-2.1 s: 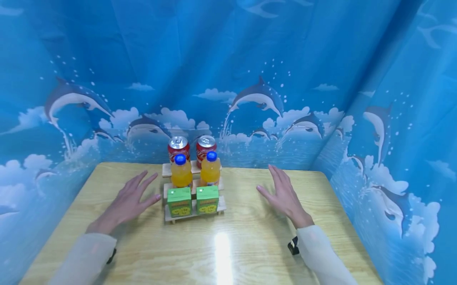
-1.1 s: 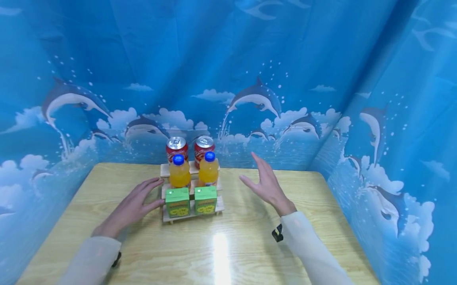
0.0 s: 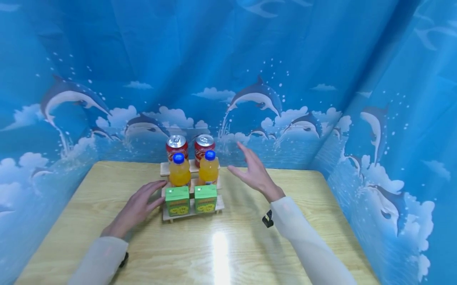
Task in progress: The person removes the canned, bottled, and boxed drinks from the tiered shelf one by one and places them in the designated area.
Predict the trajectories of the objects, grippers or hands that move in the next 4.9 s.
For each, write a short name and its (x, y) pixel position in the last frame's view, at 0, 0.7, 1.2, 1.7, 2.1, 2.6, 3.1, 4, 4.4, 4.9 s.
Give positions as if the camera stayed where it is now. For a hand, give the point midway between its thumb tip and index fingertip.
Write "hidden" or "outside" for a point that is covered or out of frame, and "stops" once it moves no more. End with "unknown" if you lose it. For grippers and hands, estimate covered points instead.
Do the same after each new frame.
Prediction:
red soda can: (204, 148) (204, 148) (204, 148) (204, 148) (204, 148) (204, 148) (204, 148) (208, 146) (216, 142) (229, 145)
right hand: (232, 154) (224, 147) (218, 143) (210, 141) (207, 140) (203, 141) (200, 144) (203, 142) (213, 136) (227, 136)

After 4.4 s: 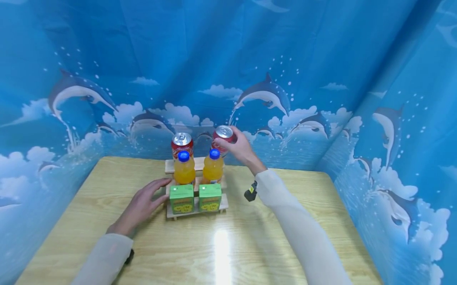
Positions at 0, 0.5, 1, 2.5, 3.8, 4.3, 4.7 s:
red soda can: (222, 140) (235, 144) (254, 150) (288, 171) (302, 181) stops
right hand: (218, 134) (233, 135) (251, 139) (287, 160) (302, 171) (303, 170) (308, 163)

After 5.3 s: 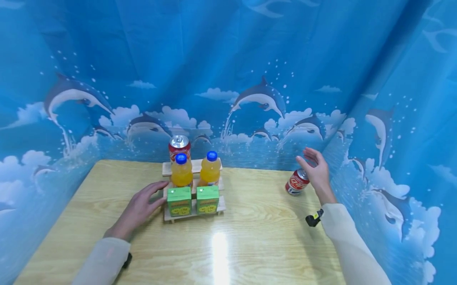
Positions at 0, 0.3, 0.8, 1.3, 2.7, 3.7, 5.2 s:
right hand: (302, 151) (294, 148) (279, 141) (265, 137) (222, 127) (190, 130) (171, 140)

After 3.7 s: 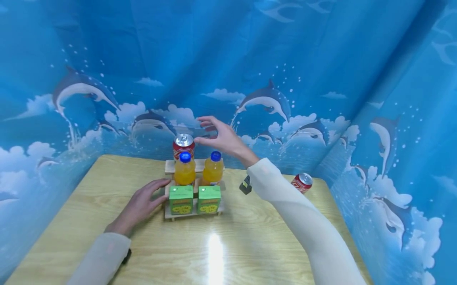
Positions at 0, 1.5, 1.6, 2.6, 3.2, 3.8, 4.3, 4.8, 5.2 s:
red soda can: (184, 147) (184, 147) (184, 147) (184, 147) (189, 140) (206, 137) (225, 138) (240, 148) (251, 155)
right hand: (196, 129) (176, 138) (175, 139) (175, 145) (181, 135) (199, 128) (219, 131) (235, 140) (247, 147)

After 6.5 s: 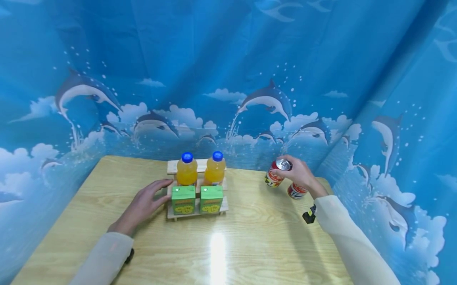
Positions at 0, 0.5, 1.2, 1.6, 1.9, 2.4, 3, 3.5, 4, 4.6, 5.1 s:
red soda can: (278, 173) (280, 179) stops
right hand: (275, 164) (276, 171) (277, 174) (277, 174) (277, 173) (277, 167) (273, 157) (263, 153) (251, 151) (235, 153) (222, 158)

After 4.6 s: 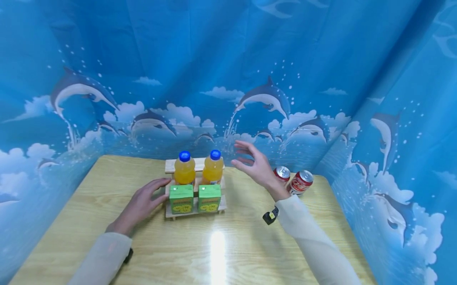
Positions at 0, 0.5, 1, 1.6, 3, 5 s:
orange drink bottle with blue cap: (213, 168) (213, 168) (213, 168) (212, 168) (230, 167) (259, 175)
right hand: (233, 151) (220, 156) (212, 161) (210, 164) (228, 159) (258, 167)

